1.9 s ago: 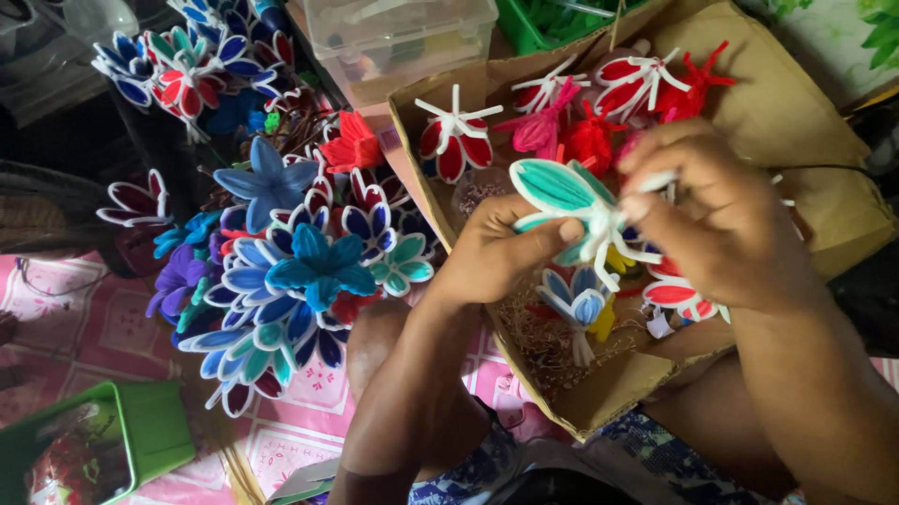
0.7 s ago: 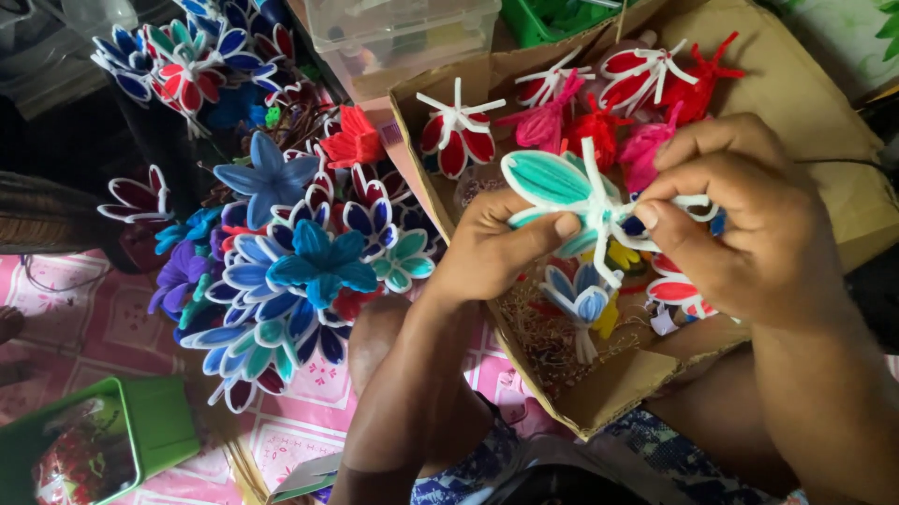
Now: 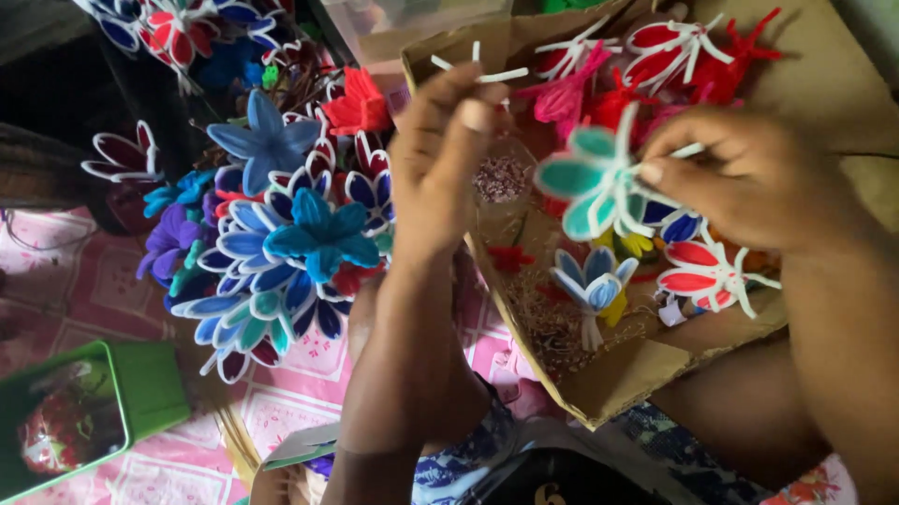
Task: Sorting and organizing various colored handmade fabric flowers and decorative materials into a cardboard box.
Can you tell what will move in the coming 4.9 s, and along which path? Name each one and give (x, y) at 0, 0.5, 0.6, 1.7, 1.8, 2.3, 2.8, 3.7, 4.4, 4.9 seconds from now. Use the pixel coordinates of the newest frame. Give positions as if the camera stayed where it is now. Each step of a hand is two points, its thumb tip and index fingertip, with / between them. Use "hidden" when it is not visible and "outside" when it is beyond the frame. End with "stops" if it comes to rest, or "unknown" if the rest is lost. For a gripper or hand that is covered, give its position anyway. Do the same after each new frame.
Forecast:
teal flower with white trim: (597, 182) (554, 243) (561, 262) (505, 177) stops
light blue flower with white trim: (593, 283) (593, 283) (593, 283) (620, 279) (653, 285) (648, 155) (696, 185) (692, 183) (687, 179) (674, 189)
left hand: (480, 113)/(477, 72) (477, 124)/(470, 83) (482, 126)/(481, 86) (620, 269)/(629, 196) (633, 302)/(651, 261) (613, 161)/(611, 165) (635, 223)/(650, 195) (658, 215)/(672, 195) (660, 210)/(675, 192) (642, 206)/(657, 186)
right hand: (647, 171)/(644, 173) (592, 238)/(595, 252) (604, 241)/(597, 249) (659, 280)/(638, 276) (674, 263)/(666, 261) (776, 230)/(765, 150) (748, 219)/(714, 197) (744, 214)/(760, 201) (732, 229)/(744, 205) (726, 240)/(725, 211)

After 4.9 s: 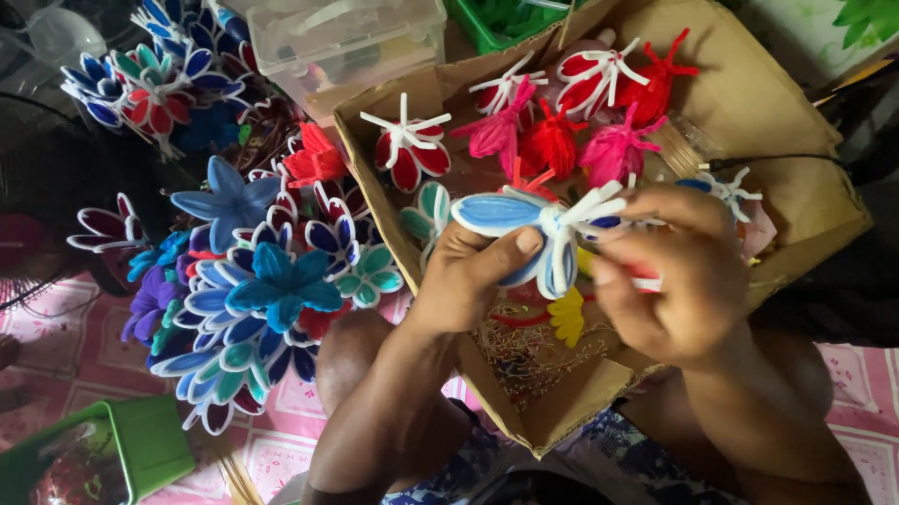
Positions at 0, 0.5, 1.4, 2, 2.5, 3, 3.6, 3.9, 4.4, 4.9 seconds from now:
light blue flower with white trim: (531, 227) (549, 246) (531, 259) (568, 287) (531, 231) (529, 231) (539, 248) (550, 271) (527, 238) (542, 256)
left hand: (536, 238)/(552, 217) (563, 272)/(570, 258) (530, 283)/(542, 269) (573, 330)/(593, 304) (546, 266)/(555, 253) (547, 267)/(560, 246) (551, 287)/(564, 260) (557, 318)/(572, 291) (537, 280)/(551, 258) (552, 301)/(564, 275)
right hand: (610, 265)/(608, 236) (625, 269)/(607, 251) (586, 304)/(583, 278) (605, 294)/(590, 276) (624, 278)/(627, 258) (611, 274)/(614, 231) (625, 244)/(621, 232) (608, 268)/(593, 257) (607, 293)/(606, 257) (627, 275)/(631, 282)

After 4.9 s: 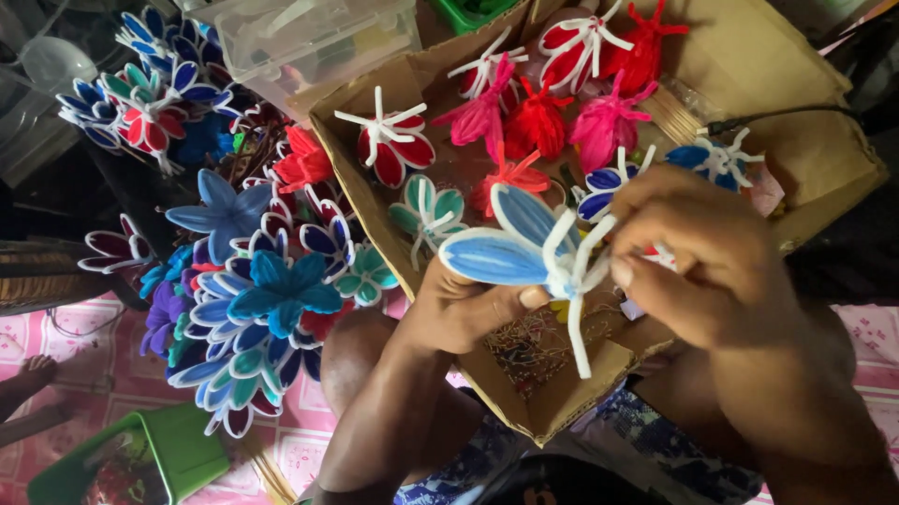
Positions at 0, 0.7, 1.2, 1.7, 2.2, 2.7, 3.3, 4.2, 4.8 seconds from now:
light blue flower with white trim: (527, 252) (515, 232) (521, 235) (543, 255) (545, 265) (524, 242) (523, 245) (580, 246) (522, 326)
left hand: (542, 298)/(552, 269) (533, 267)/(545, 259) (533, 271)/(537, 249) (559, 285)/(574, 251) (549, 311)/(570, 285) (538, 283)/(552, 259) (532, 288)/(545, 256) (409, 213)/(435, 196) (265, 207)/(284, 188)
right hand: (615, 267)/(621, 273) (607, 298)/(617, 216) (597, 340)/(588, 313) (592, 307)/(598, 282) (627, 274)/(615, 264) (564, 352)/(582, 281) (638, 300)/(635, 297) (647, 249)/(637, 241) (613, 253)/(601, 206)

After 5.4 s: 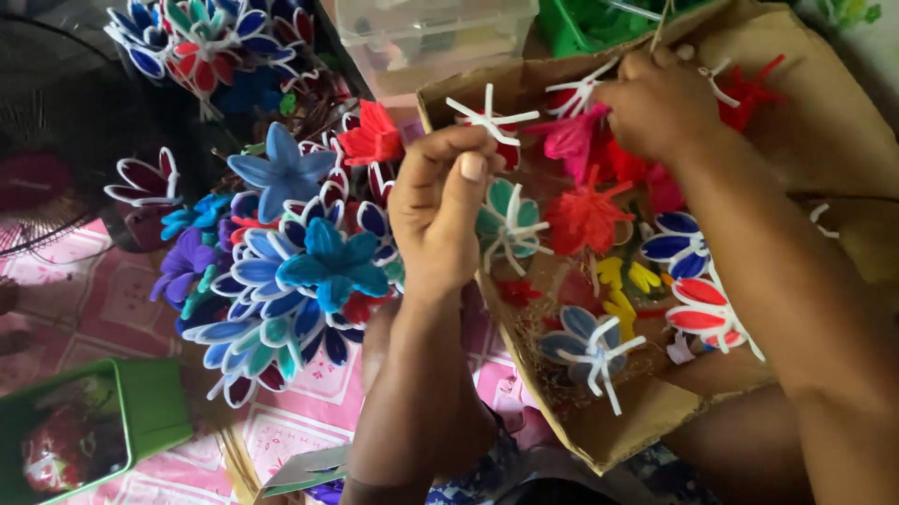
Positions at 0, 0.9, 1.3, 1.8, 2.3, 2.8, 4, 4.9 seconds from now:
dark red flower with white trim: (492, 130) (492, 130) (486, 58) (662, 116) (781, 155) (793, 150) stops
solid red flower: (621, 159) (621, 159) (621, 159) (621, 159) (621, 159) (621, 159) (657, 129) (628, 172)
left hand: (471, 159)/(476, 139) (402, 146)/(410, 125) (407, 146)/(411, 124) (417, 147)/(420, 129) (464, 147)/(469, 132) (521, 161)/(520, 145) (516, 157)/(507, 116) (512, 168)/(504, 126)
right hand: (618, 111)/(594, 98) (557, 123)/(557, 70) (542, 42)/(533, 49) unknown

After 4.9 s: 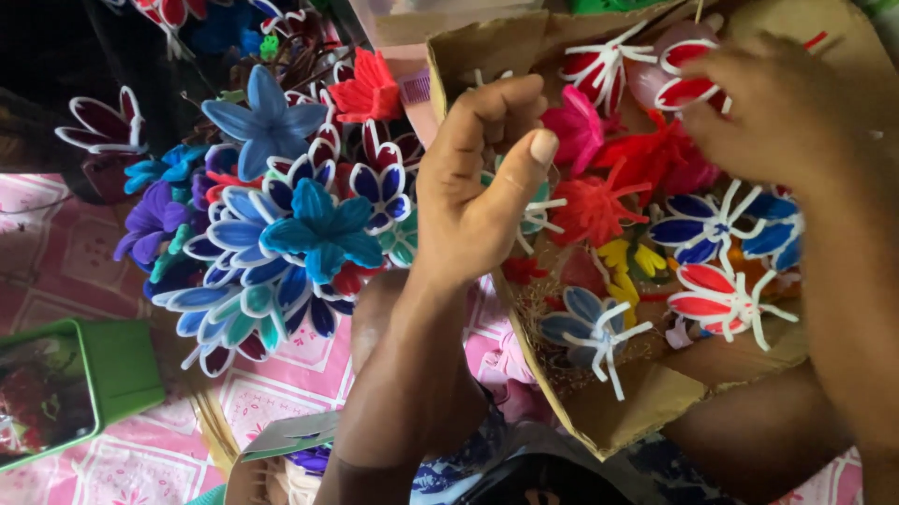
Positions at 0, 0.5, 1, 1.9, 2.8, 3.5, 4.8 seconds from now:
hot pink flower: (576, 126) (576, 81) (665, 168) (801, 177) (783, 210) (765, 199) (784, 253)
left hand: (541, 142)/(532, 91) (561, 153)/(551, 99) (647, 204)/(641, 208) (763, 191)/(767, 196) (743, 218)/(758, 217) (702, 186)/(708, 180) (761, 284)/(770, 290)
right hand: (669, 120)/(671, 80) (634, 122)/(608, 97) (748, 185)/(762, 108) (881, 236)/(887, 211) (833, 256)/(839, 236) (790, 250)/(809, 252) (796, 263)/(787, 253)

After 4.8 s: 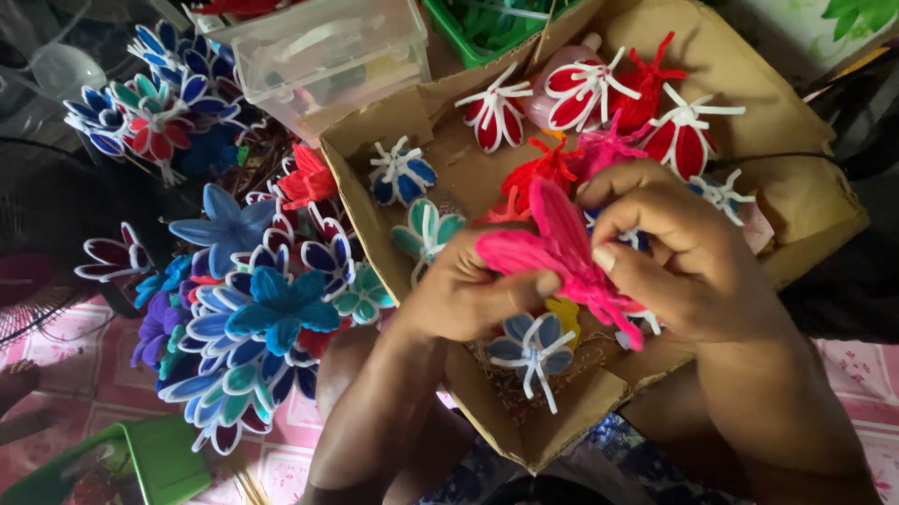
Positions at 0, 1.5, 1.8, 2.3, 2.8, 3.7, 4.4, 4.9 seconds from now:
dark red flower with white trim: (683, 132) (683, 132) (683, 132) (683, 132) (683, 132) (683, 132) (736, 101) (525, 129)
hot pink flower: (555, 255) (541, 242) (536, 249) (528, 202) (506, 302) (476, 288) stops
left hand: (560, 283)/(571, 286) (534, 263)/(547, 261) (532, 278)/(543, 276) (502, 228)/(516, 228) (342, 157)/(364, 132) (471, 191)/(484, 179) unknown
right hand: (605, 255)/(599, 248) (623, 239)/(627, 234) (598, 266)/(594, 264) (590, 257)/(585, 245) (534, 301)/(535, 301) (820, 315)/(815, 282) (766, 81)/(765, 102) (544, 82)/(545, 97)

